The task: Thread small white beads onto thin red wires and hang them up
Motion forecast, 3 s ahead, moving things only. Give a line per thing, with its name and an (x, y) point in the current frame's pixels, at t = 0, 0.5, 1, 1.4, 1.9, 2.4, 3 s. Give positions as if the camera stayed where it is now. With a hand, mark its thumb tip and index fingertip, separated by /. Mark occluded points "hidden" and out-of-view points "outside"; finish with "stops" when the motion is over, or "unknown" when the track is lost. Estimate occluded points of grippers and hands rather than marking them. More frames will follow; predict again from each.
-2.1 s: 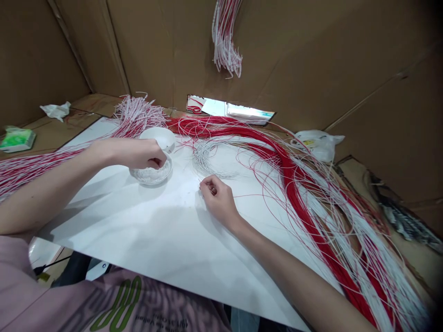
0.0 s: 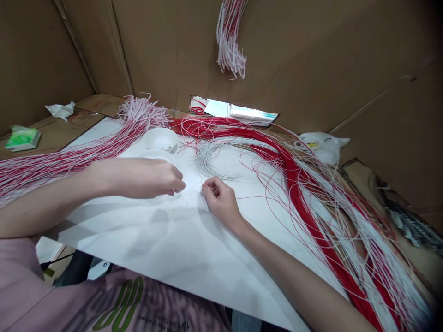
left hand: (168, 187)/(162, 195) (166, 192)/(170, 204) (152, 169)/(151, 171) (151, 162)/(152, 170) (163, 168)/(161, 169) (151, 206)/(160, 206) (181, 208)/(189, 186)

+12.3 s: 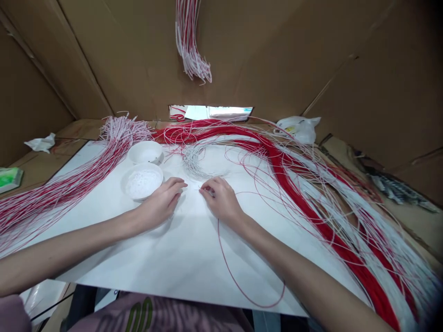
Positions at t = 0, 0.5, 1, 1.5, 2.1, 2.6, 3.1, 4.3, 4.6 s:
thin red wire: (219, 238) (220, 244) (221, 245) (221, 247) (223, 248) (226, 261) (226, 264) stops
small white bead: hidden hidden hidden hidden (189, 198) (186, 209) (186, 212) stops
left hand: (178, 194)/(189, 188) (184, 192)/(189, 193) (183, 192)/(188, 194) (180, 193)/(184, 195) (189, 199)/(188, 199) (185, 212)/(185, 207) (185, 214)/(184, 209) (185, 217)/(186, 213) (185, 218)/(185, 213)
right hand: (202, 190)/(201, 191) (205, 190)/(202, 194) (201, 196)/(196, 196) (203, 198)/(199, 199) (202, 197)/(199, 201) (197, 214)/(193, 217) (196, 215)/(193, 218) (195, 217)/(192, 221) (194, 218)/(189, 221)

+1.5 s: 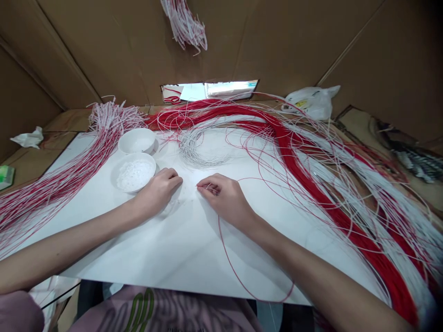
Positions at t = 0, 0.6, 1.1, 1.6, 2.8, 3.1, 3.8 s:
thin red wire: (221, 237) (222, 240) (225, 254) (226, 257) stops
small white bead: hidden (184, 189) (180, 201) (182, 205) (181, 206) (180, 208) hidden
left hand: (176, 183)/(182, 185) (184, 190)/(184, 189) (179, 204)/(180, 199) (179, 207)/(179, 201) (179, 210)/(181, 205) (180, 211)/(180, 206) (180, 211)/(178, 208)
right hand: (201, 187)/(197, 188) (198, 188)/(195, 192) (192, 206)/(187, 211) (191, 208)/(187, 212) (190, 210)/(186, 215) (188, 211)/(182, 216) (187, 210)/(180, 216)

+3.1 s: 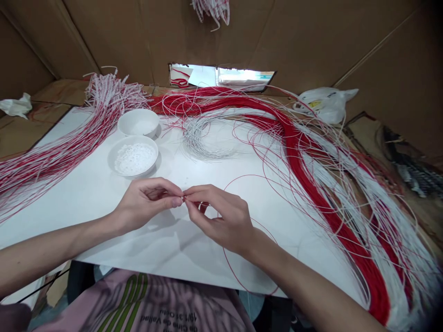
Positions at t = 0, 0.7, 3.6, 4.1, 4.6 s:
thin red wire: (225, 253) (224, 254) (210, 232) stops
right hand: (192, 202)/(186, 207) (191, 201)/(183, 207) (201, 180)/(199, 183) (202, 179)/(199, 182) (208, 177)/(203, 180)

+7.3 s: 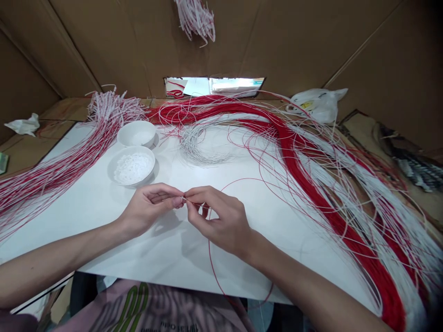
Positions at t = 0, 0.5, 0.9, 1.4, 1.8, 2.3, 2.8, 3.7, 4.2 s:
right hand: (193, 204)/(188, 210) (193, 203)/(187, 210) (192, 201)/(186, 206) (190, 199)/(185, 202) (192, 200)/(185, 203) (190, 202)/(186, 205) (193, 201)/(184, 203) (201, 196)/(198, 197) (196, 194)/(192, 191)

